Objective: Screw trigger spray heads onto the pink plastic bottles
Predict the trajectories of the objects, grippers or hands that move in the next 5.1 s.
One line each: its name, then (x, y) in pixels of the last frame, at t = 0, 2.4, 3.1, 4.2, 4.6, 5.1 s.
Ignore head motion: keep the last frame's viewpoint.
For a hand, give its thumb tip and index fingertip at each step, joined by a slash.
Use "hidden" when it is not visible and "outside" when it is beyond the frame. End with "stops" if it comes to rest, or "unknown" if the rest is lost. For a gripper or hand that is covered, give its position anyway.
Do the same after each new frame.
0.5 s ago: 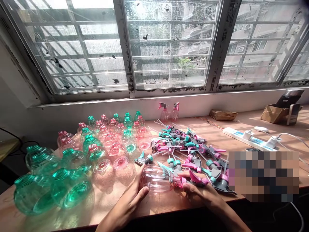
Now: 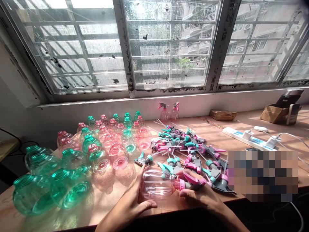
pink transparent plastic bottle: (158, 184) (160, 190) stops
left hand: (154, 199)/(146, 163) (148, 198)/(148, 168) (148, 194)/(148, 168) (153, 211)/(149, 170) (153, 211)/(150, 170) (152, 205)/(149, 170)

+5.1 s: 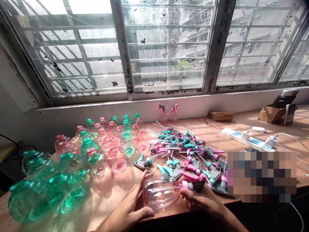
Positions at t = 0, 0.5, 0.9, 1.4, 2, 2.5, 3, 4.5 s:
right hand: (181, 189)/(183, 198) (181, 187)/(183, 197) (181, 187)/(182, 194) (183, 186)/(181, 193) (183, 187)/(183, 197) (183, 188)/(182, 194) (182, 188)/(183, 190) (182, 184)/(181, 186)

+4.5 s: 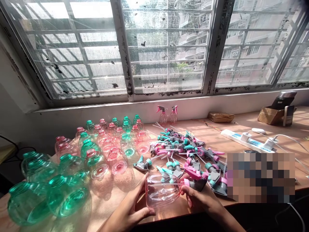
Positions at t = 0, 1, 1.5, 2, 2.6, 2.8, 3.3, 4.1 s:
right hand: (182, 186)/(181, 188) (184, 189)/(182, 198) (184, 189)/(181, 193) (184, 188)/(182, 189) (184, 186)/(182, 191) (184, 187)/(183, 194) (185, 189)/(182, 191) (185, 189)/(183, 191)

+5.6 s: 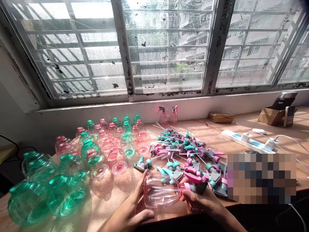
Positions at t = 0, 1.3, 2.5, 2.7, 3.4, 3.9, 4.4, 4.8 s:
left hand: (152, 212)/(147, 173) (152, 211)/(148, 173) (153, 213)/(148, 172) (153, 209)/(149, 173) (153, 211)/(149, 173) (153, 213)/(146, 172) (151, 205)/(146, 171) (153, 214)/(147, 171)
right hand: (184, 191)/(182, 193) (184, 190)/(182, 196) (183, 190)/(183, 198) (184, 190)/(183, 201) (184, 191)/(182, 196) (184, 190)/(181, 195) (184, 189)/(182, 196) (183, 190)/(183, 200)

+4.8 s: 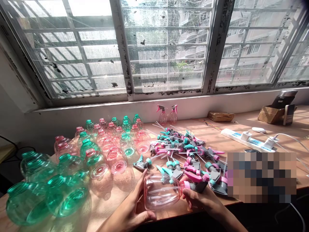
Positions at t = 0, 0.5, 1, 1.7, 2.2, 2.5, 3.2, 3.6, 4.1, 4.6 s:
left hand: (153, 214)/(147, 171) (153, 211)/(149, 171) (152, 214)/(146, 172) (152, 209)/(146, 171) (152, 211)/(147, 172) (150, 208)/(146, 172) (152, 209)/(145, 171) (151, 209)/(145, 171) (152, 211)/(148, 173) (149, 207)/(144, 172)

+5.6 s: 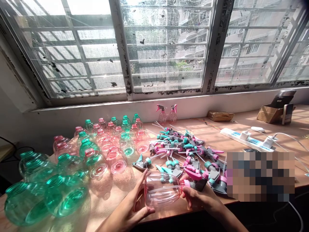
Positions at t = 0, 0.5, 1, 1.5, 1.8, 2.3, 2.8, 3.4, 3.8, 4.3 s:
right hand: (184, 186)/(182, 193) (184, 187)/(182, 196) (183, 187)/(182, 197) (184, 186)/(183, 196) (182, 188)/(182, 194) (184, 186)/(181, 185) (184, 185)/(180, 186) (183, 187)/(182, 193) (184, 184)/(182, 188) (184, 185)/(181, 190)

